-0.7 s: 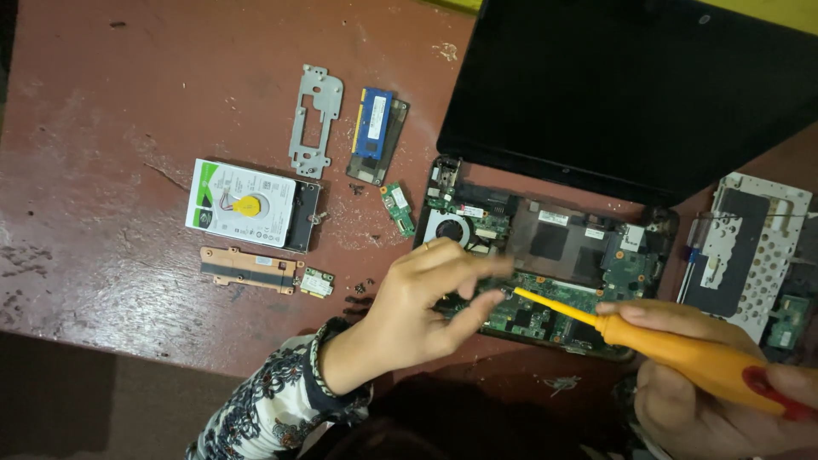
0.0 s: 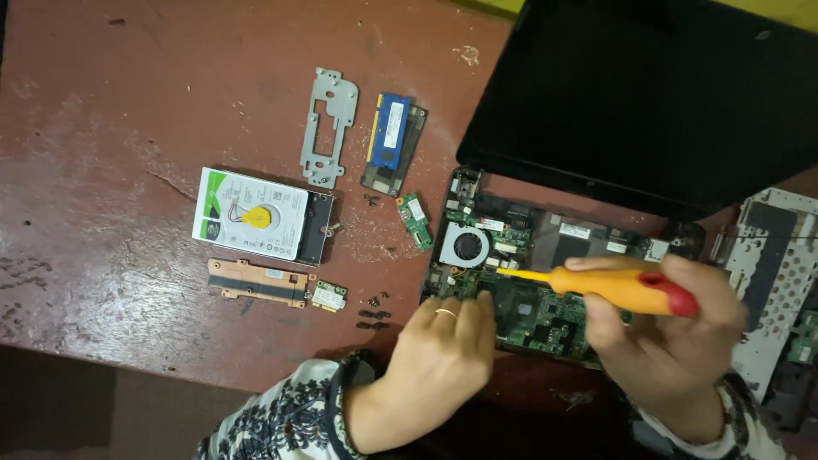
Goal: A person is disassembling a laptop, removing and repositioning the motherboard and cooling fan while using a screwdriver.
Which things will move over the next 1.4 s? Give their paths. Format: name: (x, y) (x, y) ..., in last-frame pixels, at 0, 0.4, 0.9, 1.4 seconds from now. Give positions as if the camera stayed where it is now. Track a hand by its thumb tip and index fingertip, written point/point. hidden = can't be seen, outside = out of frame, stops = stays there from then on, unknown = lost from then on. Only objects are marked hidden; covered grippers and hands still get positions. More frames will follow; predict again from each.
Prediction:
yellow screwdriver with red cap: (607, 286) (579, 281) (529, 310) (533, 330)
left hand: (471, 314)/(483, 299) (484, 312)/(485, 305) (487, 316)/(488, 313) (501, 331)/(493, 341)
right hand: (593, 304)/(664, 265) (563, 298)/(614, 259) (531, 348)/(526, 312) (518, 342)/(544, 342)

